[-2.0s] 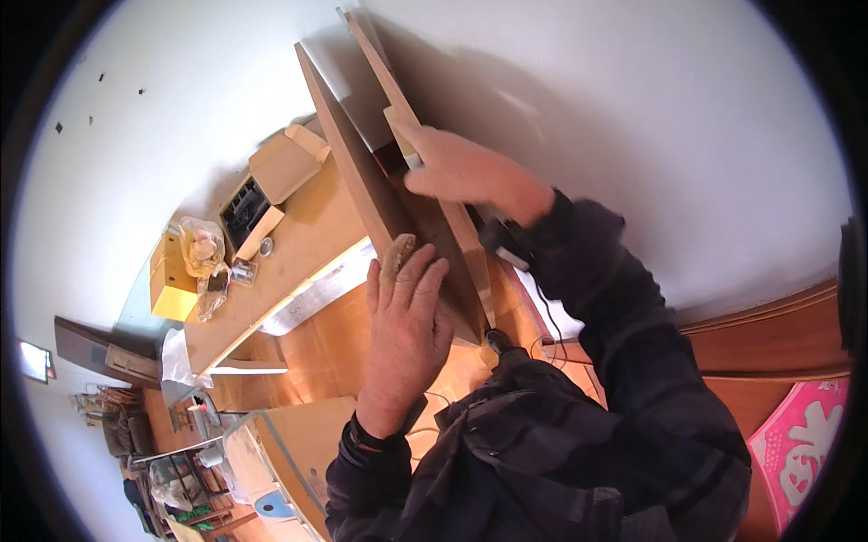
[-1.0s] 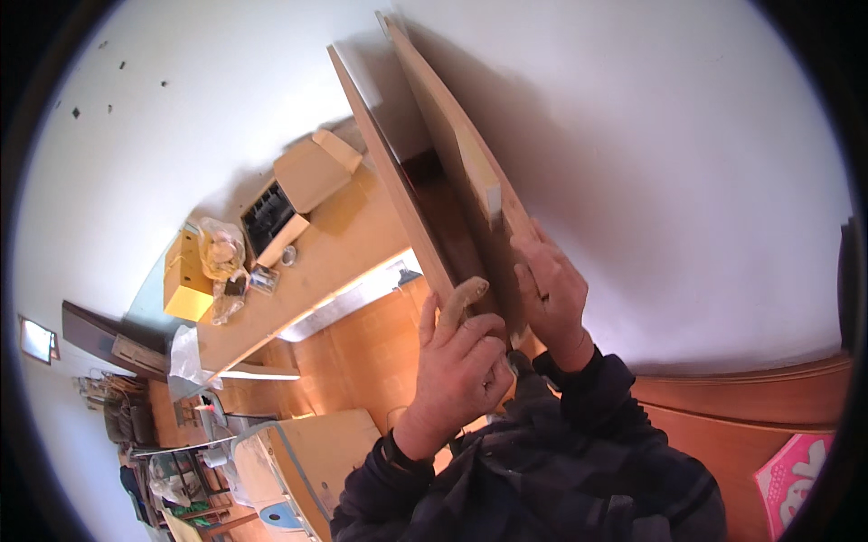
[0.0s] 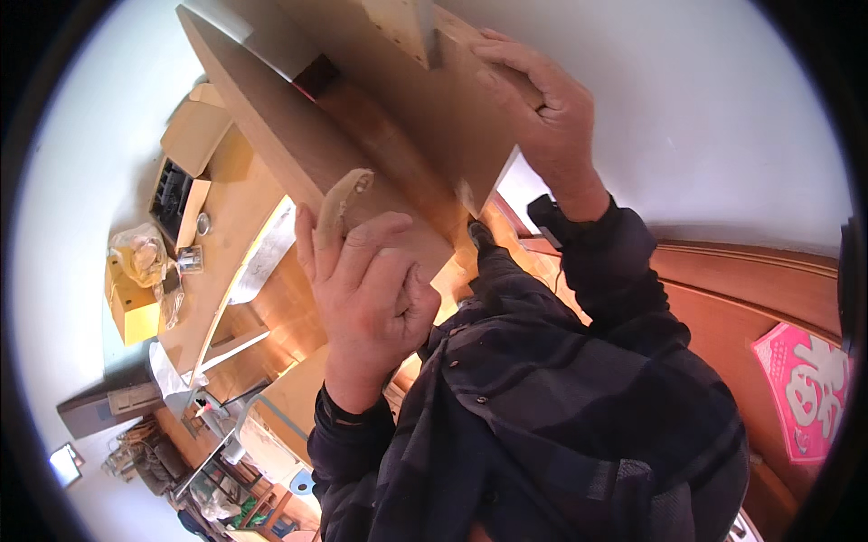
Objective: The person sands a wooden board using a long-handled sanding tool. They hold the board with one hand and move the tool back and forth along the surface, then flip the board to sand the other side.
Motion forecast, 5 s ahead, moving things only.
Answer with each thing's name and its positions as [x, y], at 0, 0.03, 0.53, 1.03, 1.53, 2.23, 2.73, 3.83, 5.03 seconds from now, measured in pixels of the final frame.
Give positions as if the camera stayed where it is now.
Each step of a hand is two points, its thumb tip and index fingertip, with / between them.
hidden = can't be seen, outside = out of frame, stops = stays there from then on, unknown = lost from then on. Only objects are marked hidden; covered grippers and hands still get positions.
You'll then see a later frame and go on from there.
plain wooden board: [301, 156] [306, 155] [294, 152] [297, 137] [290, 127] [251, 103] [254, 102] [296, 139] [426, 254]
wooden board with attached blocks: [414, 88] [417, 89] [414, 84] [425, 71] [410, 63] [384, 35] [387, 37] [444, 76] [426, 80]
left hand: [408, 268]/[405, 265] [409, 269]/[406, 264] [414, 264]/[406, 270] [404, 267]/[406, 271] [401, 273]/[402, 276] [431, 270]/[412, 277] [430, 272]/[417, 261] [433, 277]/[405, 281] [400, 244]/[393, 248]
right hand: [492, 77]/[486, 51] [491, 76]/[484, 52] [484, 72]/[476, 55] [534, 36]/[524, 22] [547, 42]/[540, 32] [532, 46]/[534, 35] [556, 38]/[550, 25] [502, 92]/[486, 74] [539, 422]/[548, 414]

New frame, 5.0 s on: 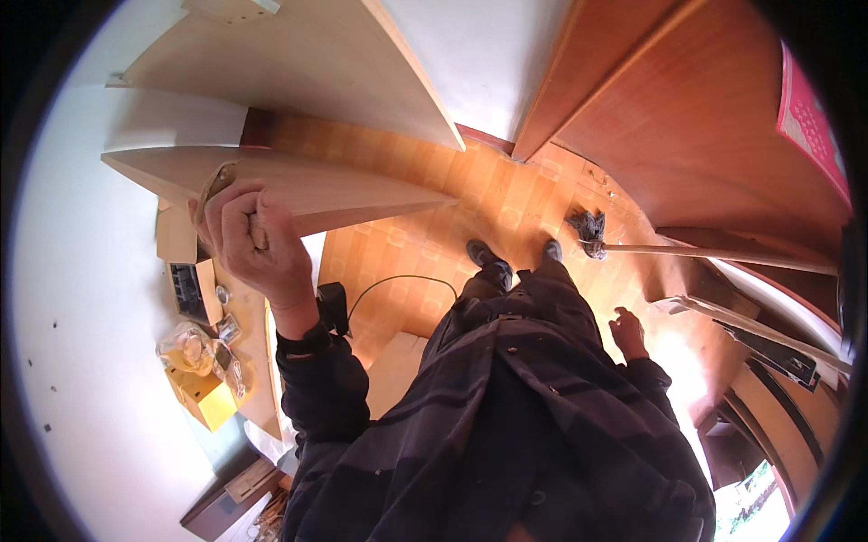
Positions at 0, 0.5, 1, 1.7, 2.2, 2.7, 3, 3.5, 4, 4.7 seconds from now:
plain wooden board: [301, 190] [338, 184] [364, 180] [366, 181] [357, 189] [351, 193] [346, 192] [340, 202] [288, 225] [230, 169]
wooden-handled mop: [678, 251] [696, 252] [710, 251] [659, 316] [648, 349] [648, 352] [638, 350] [629, 315] [590, 280] [522, 204]
left hand: [268, 195]/[271, 202] [255, 186]/[252, 189] [232, 195]/[231, 183] [223, 197]/[222, 182] [221, 192]/[218, 178] [222, 189]/[221, 178] [220, 185]/[218, 176] [259, 186]/[254, 182] [254, 223]/[261, 179] [165, 173]/[187, 192]
right hand: [611, 324]/[616, 311] [696, 244]/[703, 226] [720, 253]/[722, 252] [662, 331]/[667, 331] [641, 438]/[645, 441] [635, 440]/[636, 442] [633, 437]/[637, 435] [638, 435]/[640, 435] [637, 388]/[640, 386] [615, 252]/[621, 248]

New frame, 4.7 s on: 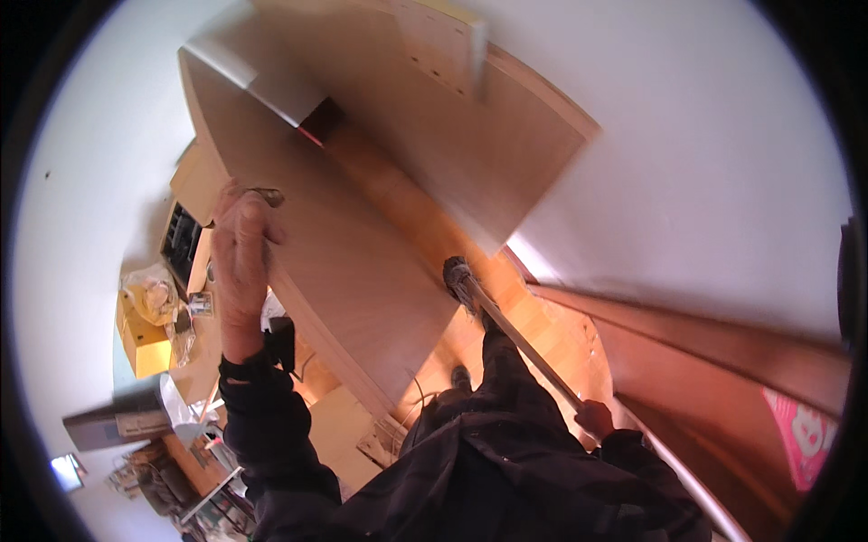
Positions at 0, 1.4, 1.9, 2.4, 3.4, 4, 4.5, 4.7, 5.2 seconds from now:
plain wooden board: [332, 251] [289, 212] [323, 282] [346, 279] [341, 270] [337, 273] [325, 268] [308, 214] [276, 178]
wooden-handled mop: [522, 346] [438, 222] [535, 379] [543, 455] [522, 413] [526, 418] [473, 292] [435, 230] [381, 192]
left hand: [256, 203]/[267, 234] [265, 205]/[272, 242] [270, 196]/[283, 206] [248, 187]/[268, 203] [244, 169]/[268, 196] [250, 167]/[274, 192] [258, 203]/[273, 220] [260, 209]/[269, 238] [269, 211]/[275, 246]
right hand: [577, 417]/[583, 415] [482, 278]/[493, 278] [576, 486]/[583, 489] outside [516, 541]/outside outside [542, 420]/[549, 420] [508, 319]/[516, 320] [409, 224]/[415, 222]

